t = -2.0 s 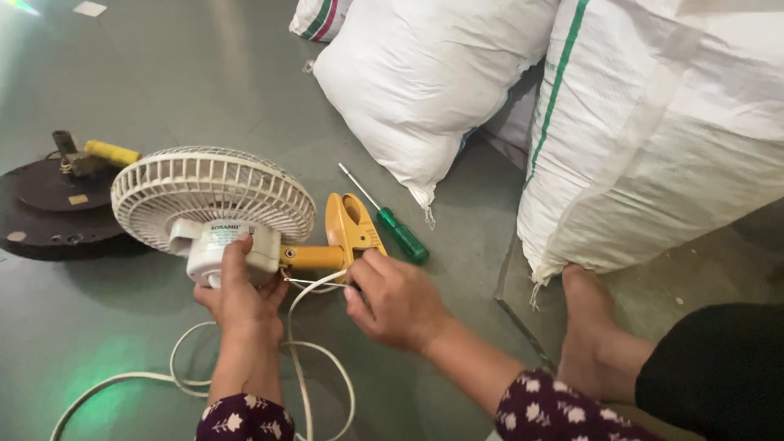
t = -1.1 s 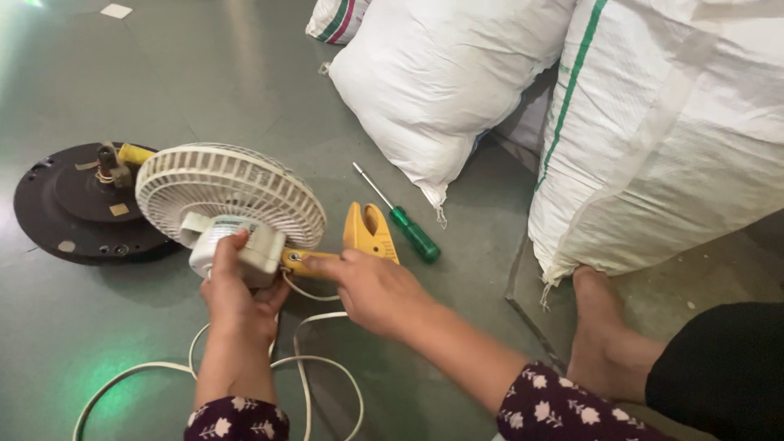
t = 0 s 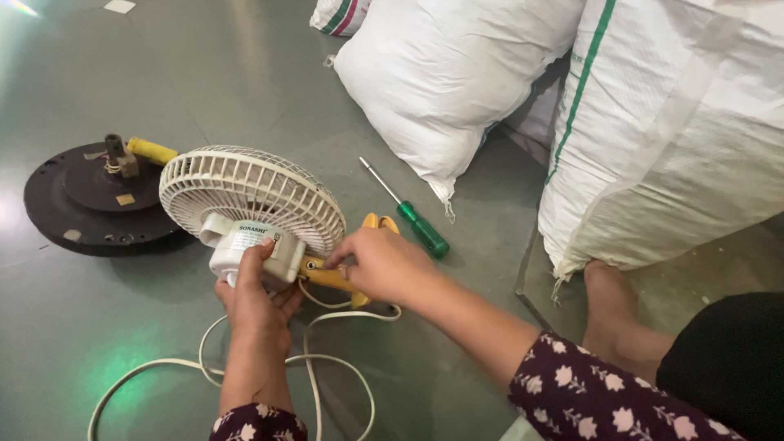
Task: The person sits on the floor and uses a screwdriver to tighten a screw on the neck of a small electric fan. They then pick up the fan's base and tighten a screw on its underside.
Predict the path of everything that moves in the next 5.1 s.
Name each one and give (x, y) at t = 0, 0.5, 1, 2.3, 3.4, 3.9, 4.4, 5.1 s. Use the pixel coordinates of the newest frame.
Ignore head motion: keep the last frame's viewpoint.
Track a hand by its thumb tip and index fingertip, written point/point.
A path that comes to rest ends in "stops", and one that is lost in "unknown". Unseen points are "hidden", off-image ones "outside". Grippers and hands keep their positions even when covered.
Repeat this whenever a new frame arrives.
small black-handled screwdriver: (339, 268) (334, 265) (335, 268) (337, 230) hidden hidden (386, 358) (386, 344)
left hand: (264, 245)/(238, 260) (262, 245)/(241, 257) (262, 246)/(237, 260) (256, 253)/(236, 267) (268, 246)/(242, 265) (265, 244)/(238, 264) (262, 244)/(237, 259) (253, 244)/(251, 245)
right hand: (343, 276)/(321, 266) (340, 270)/(322, 262) (349, 273)/(331, 267) (295, 287)/(289, 272) (323, 265)/(321, 259) (356, 252)/(351, 242) (412, 369)/(409, 366) (398, 325)/(414, 272)

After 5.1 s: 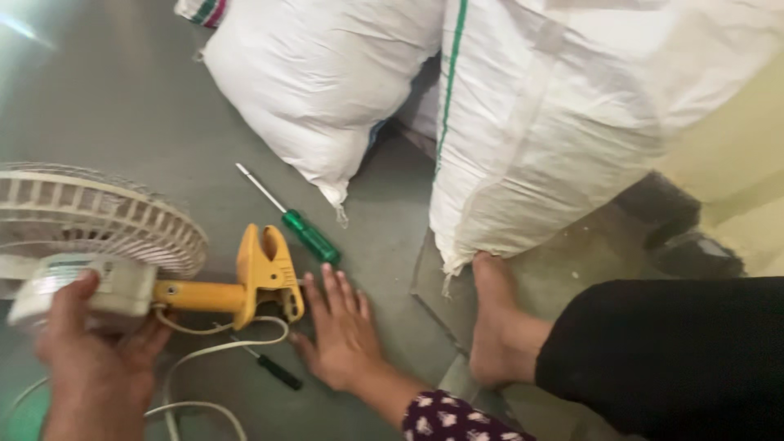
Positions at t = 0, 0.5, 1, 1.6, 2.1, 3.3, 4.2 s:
white thumbscrew knob: (301, 283) (324, 293) (267, 200) (190, 290) (199, 274) (191, 287) (161, 293)
left hand: (87, 281)/(97, 279) (100, 288)/(93, 290) (109, 288)/(85, 300) (114, 284)/(90, 304) (113, 283)/(87, 310) (108, 283)/(85, 303) (109, 285)/(92, 306)
right hand: (296, 339)/(309, 279) (319, 301)/(320, 284) (251, 204)/(264, 193) (181, 300)/(192, 280) (188, 278)/(198, 270) (186, 292)/(187, 280) (170, 301)/(166, 280)

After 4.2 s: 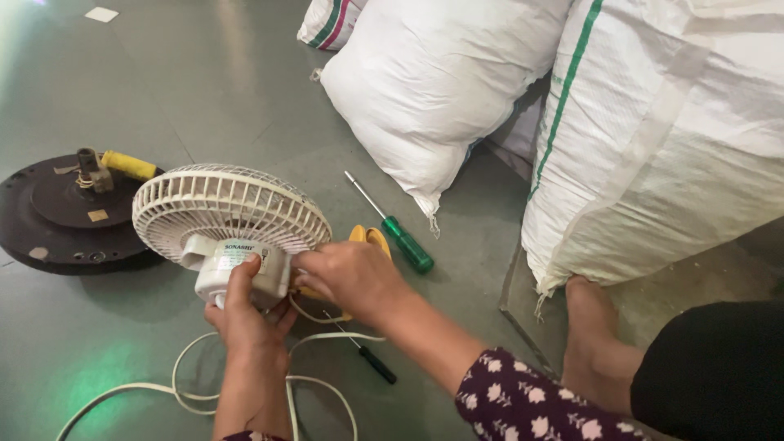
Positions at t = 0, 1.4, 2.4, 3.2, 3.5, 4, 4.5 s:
white thumbscrew knob: (299, 272) hidden (305, 255) (310, 264) stops
right hand: (300, 281)/(298, 262) (301, 266)/(317, 260) (299, 267)/(309, 250) (324, 277)/(310, 251) (299, 273)/(323, 264) (302, 274)/(310, 260) (304, 270)/(306, 258)

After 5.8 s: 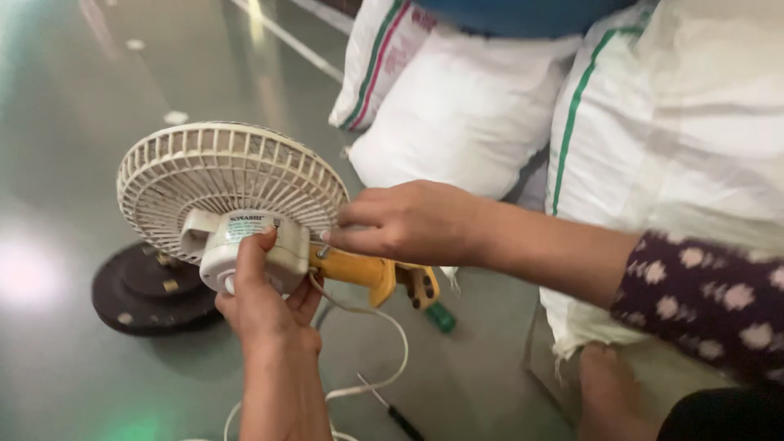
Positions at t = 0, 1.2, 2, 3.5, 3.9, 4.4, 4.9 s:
small white fan with yellow clip base: (257, 218) outside outside outside outside outside outside
white thumbscrew knob: (326, 243) outside outside (112, 42) (137, 56) (165, 72) (147, 67)
left hand: (269, 236)/(241, 253) outside outside outside outside outside/(67, 12) outside/(77, 16)
right hand: (371, 243)/(328, 238) outside (168, 37)/(230, 12) (232, 100)/(152, 54) (212, 80)/(136, 36) (210, 92)/(222, 45) (244, 100)/(165, 48)

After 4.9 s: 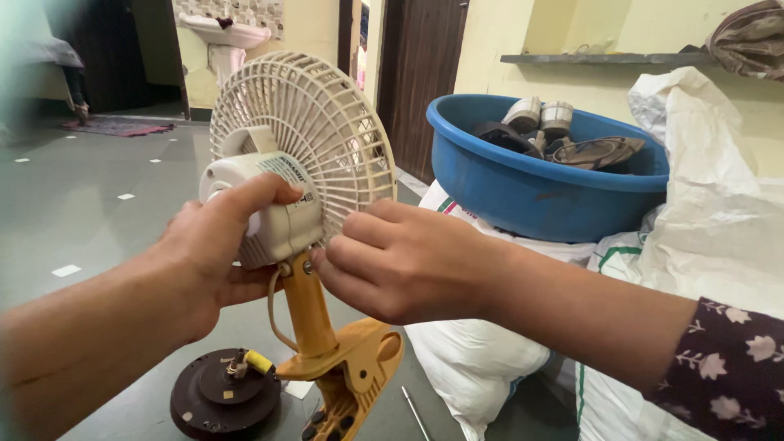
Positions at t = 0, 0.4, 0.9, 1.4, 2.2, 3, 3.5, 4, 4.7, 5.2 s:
white thumbscrew knob: (316, 261) (324, 262) (323, 265) (323, 268) (319, 265) hidden hidden (330, 271) (331, 252) (333, 238)
left hand: (291, 193)/(280, 214) (305, 193)/(294, 213) (295, 192)/(289, 212) (295, 193)/(291, 213) (292, 192)/(286, 213) (297, 191)/(294, 223) (290, 186)/(291, 214) (299, 190)/(294, 214) (305, 194)/(302, 221) (287, 171)/(296, 199)
right hand: (352, 277)/(327, 255) (325, 273)/(352, 254) (332, 278)/(348, 253) (337, 282)/(343, 257) (350, 279)/(326, 260) (326, 286)/(347, 261) (307, 265)/(346, 250) (343, 278)/(344, 250) (330, 293)/(347, 257) (316, 268)/(339, 226)

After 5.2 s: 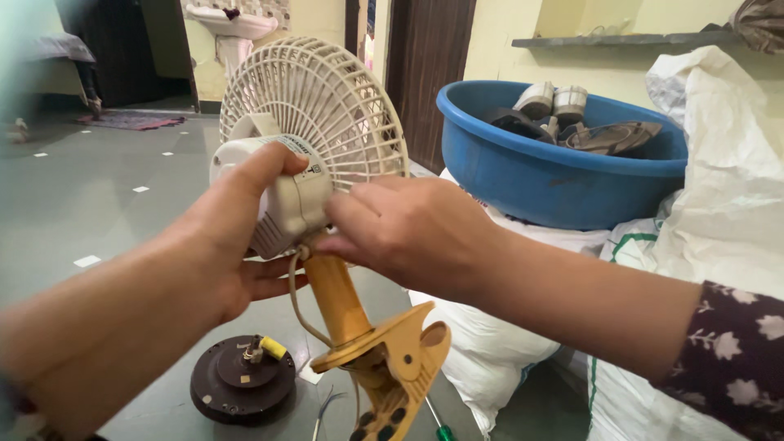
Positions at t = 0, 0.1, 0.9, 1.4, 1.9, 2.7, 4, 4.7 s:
small white fan with yellow clip base: (304, 190) (299, 186) (277, 134) (254, 150) (282, 159) (283, 159) (289, 150) (301, 156)
white thumbscrew knob: (344, 227) (344, 224) (330, 187) (313, 183) (329, 197) (330, 202) (333, 202) (345, 212)
left hand: (299, 163)/(308, 190) (293, 155)/(301, 178) (255, 138)/(260, 160) (237, 134)/(244, 163) (281, 145)/(251, 176) (285, 141)/(244, 176) (300, 151)/(242, 164) (313, 155)/(250, 172)
right hand: (328, 257)/(350, 216) (317, 255)/(352, 206) (331, 241)/(362, 240) (328, 248)/(369, 230) (353, 207)/(319, 177) (335, 207)/(361, 206) (369, 228)/(349, 205) (353, 236)/(366, 212)

